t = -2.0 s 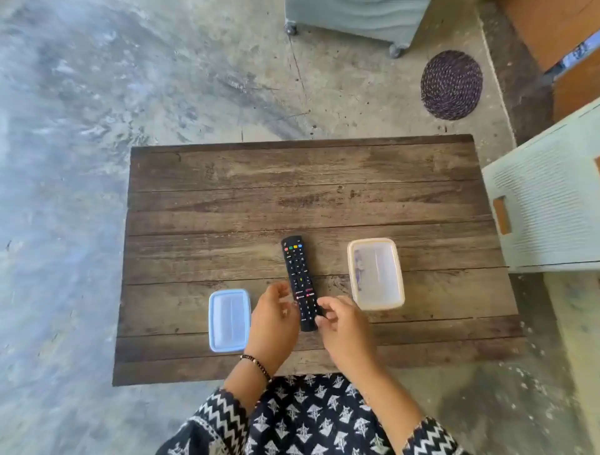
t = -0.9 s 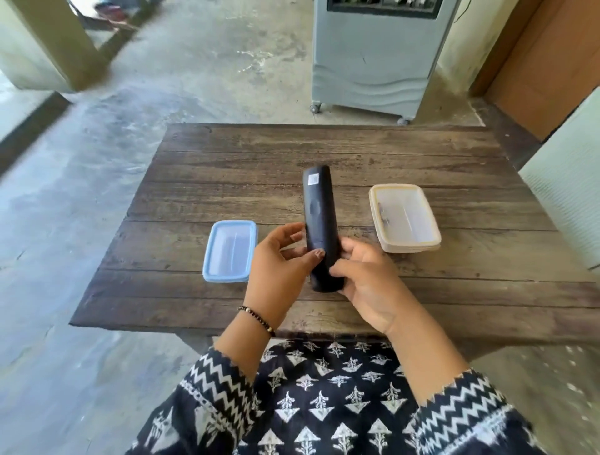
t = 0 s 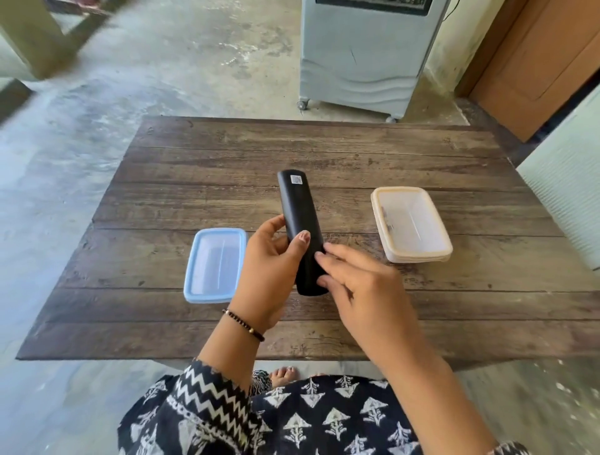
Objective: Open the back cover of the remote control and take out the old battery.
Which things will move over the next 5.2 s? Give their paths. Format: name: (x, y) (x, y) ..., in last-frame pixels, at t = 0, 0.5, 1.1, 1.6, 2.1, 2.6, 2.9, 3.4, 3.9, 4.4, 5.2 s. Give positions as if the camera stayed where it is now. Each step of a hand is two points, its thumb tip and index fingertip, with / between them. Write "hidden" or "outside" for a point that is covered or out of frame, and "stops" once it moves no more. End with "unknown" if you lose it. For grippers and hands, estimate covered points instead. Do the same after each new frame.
black remote control: (303, 233) (310, 224) (306, 231) (319, 234) (316, 247) (308, 251) (320, 245) (321, 246) (317, 250) (315, 251) (318, 240)
black battery cover: (310, 274) (315, 271) (313, 274) (328, 275) (333, 251) (369, 256) (382, 278) hidden hidden hidden hidden
left hand: (306, 232)/(302, 217) (316, 233)/(322, 212) (314, 235)/(323, 220) (322, 239)/(331, 221) (320, 253)/(325, 232) (315, 256)/(315, 236) (322, 253)/(327, 232) (323, 252)/(326, 232) (322, 258)/(325, 236) (319, 260)/(321, 235) (321, 248)/(328, 227)
right hand: (322, 280)/(317, 251) (338, 278)/(330, 253) (340, 280)/(324, 256) (330, 285)/(323, 243) (347, 245)/(336, 228) (377, 262)/(373, 256) (384, 307)/(386, 298) (373, 298)/(377, 286) (328, 285)/(329, 280) (325, 287)/(325, 271) (335, 272)/(324, 246)

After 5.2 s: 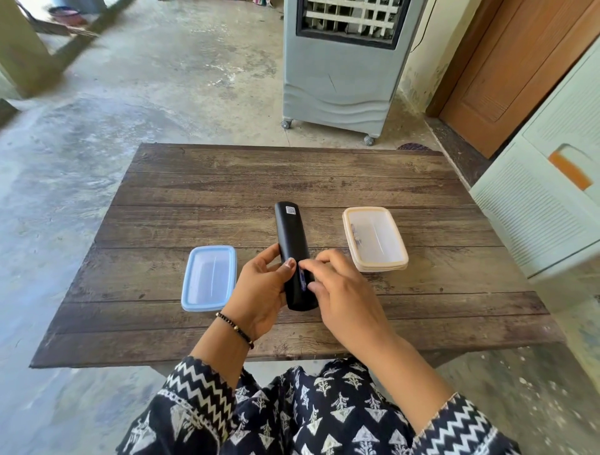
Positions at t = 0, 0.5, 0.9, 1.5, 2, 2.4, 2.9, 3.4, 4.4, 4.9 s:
black remote control: (295, 255) (300, 265) (297, 266) (299, 266) (296, 266) (295, 268) (292, 266) (289, 273) (287, 267) (295, 269)
blue battery: (303, 277) (306, 288) (303, 285) hidden hidden hidden hidden (299, 292) (336, 297) hidden
left hand: (298, 261)/(303, 244) (303, 271)/(305, 252) (302, 273)/(305, 255) (301, 271)/(302, 255) (299, 272)/(299, 256) (298, 274)/(297, 258) (297, 272)/(298, 258) (294, 277)/(294, 264) (290, 274)/(285, 256) (295, 279)/(295, 259)
right hand: (310, 281)/(300, 259) (306, 294)/(307, 283) (306, 291)/(311, 294) (301, 290)/(302, 283) (302, 294)/(308, 291) (303, 294)/(310, 289) (304, 292)/(303, 286) (302, 296)/(296, 284) (333, 315)/(342, 311) (323, 292)/(319, 276)

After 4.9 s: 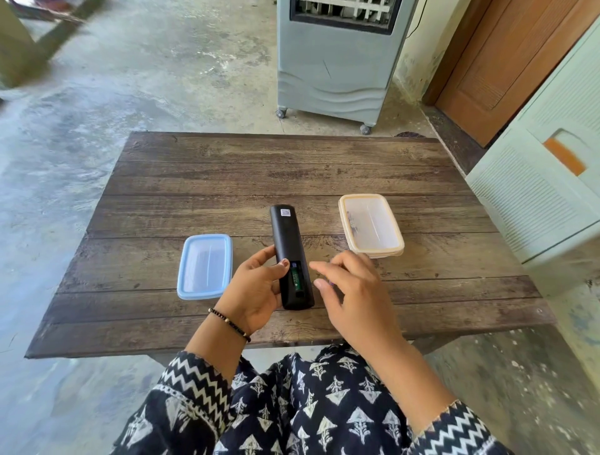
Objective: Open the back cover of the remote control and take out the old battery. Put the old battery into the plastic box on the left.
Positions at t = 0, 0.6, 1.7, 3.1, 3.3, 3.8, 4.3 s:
blue battery: hidden (294, 271) (297, 271) (345, 276) (343, 276) (338, 282) hidden
left hand: (291, 266)/(291, 246) (288, 255)/(285, 236) (291, 257)/(286, 236) (292, 260)/(282, 240) (291, 259)/(282, 241) (288, 262)/(279, 253) (186, 277)/(164, 255)
right hand: (319, 279)/(315, 262) (311, 278)/(300, 261) (320, 265)/(312, 258) (335, 276)/(344, 266) (336, 272)/(338, 264) (335, 291)/(335, 273) (287, 281)/(281, 265)

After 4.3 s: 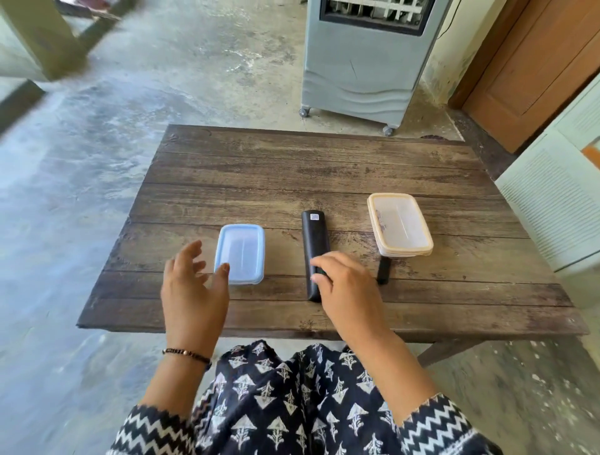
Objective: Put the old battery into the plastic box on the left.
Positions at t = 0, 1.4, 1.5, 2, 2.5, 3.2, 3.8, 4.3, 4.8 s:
blue battery: (345, 269) (345, 269) (345, 269) (345, 269) (345, 269) (345, 269) (345, 269) (345, 269) (317, 265)
blue plastic lid: (240, 253) (252, 258) (251, 259) (258, 253) (258, 229) (260, 219) stops
small white plastic box: (240, 257) (252, 262) (251, 262) (255, 260) (264, 266) (247, 266) (242, 269) (253, 272) (253, 272)
left hand: (222, 263)/(202, 241) (270, 285)/(222, 208) (269, 285)/(219, 209) (274, 277)/(220, 204) (282, 298)/(229, 219) (257, 306)/(220, 229) (245, 304)/(227, 234) (303, 286)/(287, 223) (344, 250)/(343, 242)
right hand: (316, 272)/(311, 257) (281, 275)/(265, 266) (282, 277)/(266, 267) (253, 285)/(257, 262) (274, 225)/(270, 222) (259, 242)/(253, 226) (270, 237)/(254, 237) (360, 271)/(363, 266) (354, 272)/(364, 270)

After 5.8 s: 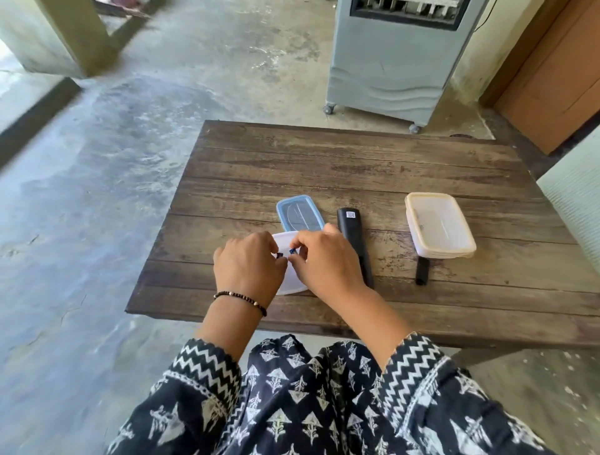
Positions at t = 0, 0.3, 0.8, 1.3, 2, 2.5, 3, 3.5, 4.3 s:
blue battery: (278, 255) (279, 259) (274, 269) (278, 272) hidden hidden hidden (280, 274) (178, 291)
blue battery: (292, 251) (287, 272) (287, 272) (287, 276) hidden hidden hidden (290, 275) (186, 295)
blue plastic lid: (301, 216) (301, 216) (300, 218) (306, 206) (293, 265) (291, 268) (292, 264) (293, 265) (180, 276)
small white plastic box: (288, 264) (288, 264) (288, 262) (292, 265) (291, 269) (291, 272) (292, 269) (293, 269) (180, 281)
left hand: (279, 250)/(274, 245) (278, 252)/(275, 247) (295, 312)/(265, 232) (294, 299)/(270, 235) (300, 300)/(273, 236) (291, 297)/(273, 233) (275, 264)/(260, 247) (278, 269)/(273, 271) (148, 292)/(136, 290)
right hand: (289, 250)/(290, 241) (299, 258)/(300, 253) (321, 232)/(296, 190) (315, 231)/(294, 188) (306, 299)/(278, 225) (304, 299)/(275, 228) (295, 287)/(307, 238) (305, 277)/(307, 270) (201, 273)/(212, 266)

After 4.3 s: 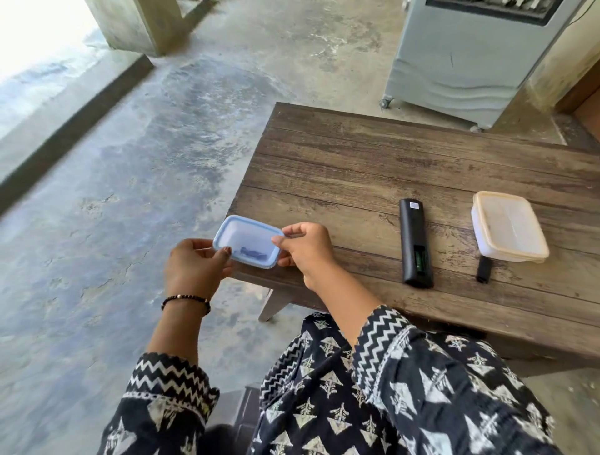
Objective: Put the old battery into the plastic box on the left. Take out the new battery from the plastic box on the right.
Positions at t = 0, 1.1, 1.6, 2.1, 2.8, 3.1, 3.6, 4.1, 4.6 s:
blue plastic lid: (249, 241) (234, 247) stops
small white plastic box: (249, 245) (236, 251) stops
peach plastic lid: (511, 225) (511, 225) (500, 215) (496, 208) (501, 200) (508, 204) (508, 205) (512, 205) (571, 193)
white plastic box: (507, 229) (507, 229) (495, 219) (491, 215) (491, 212) (497, 213) (501, 212) (505, 212) (531, 212)
left hand: (226, 249)/(215, 246) (467, 248)/(452, 215) (489, 239)/(473, 205) (500, 243)/(464, 180) (501, 236)/(451, 191) (490, 225)/(455, 181) (487, 226)/(453, 187) (489, 224)/(457, 189) (497, 246)/(464, 200)
right hand: (272, 240)/(281, 235) (520, 256)/(514, 239) (506, 257)/(507, 230) (495, 251)/(501, 228) (514, 224)/(510, 217) (493, 226)/(502, 203) (482, 205)/(484, 211) (487, 214)/(499, 220) (596, 185)/(580, 194)

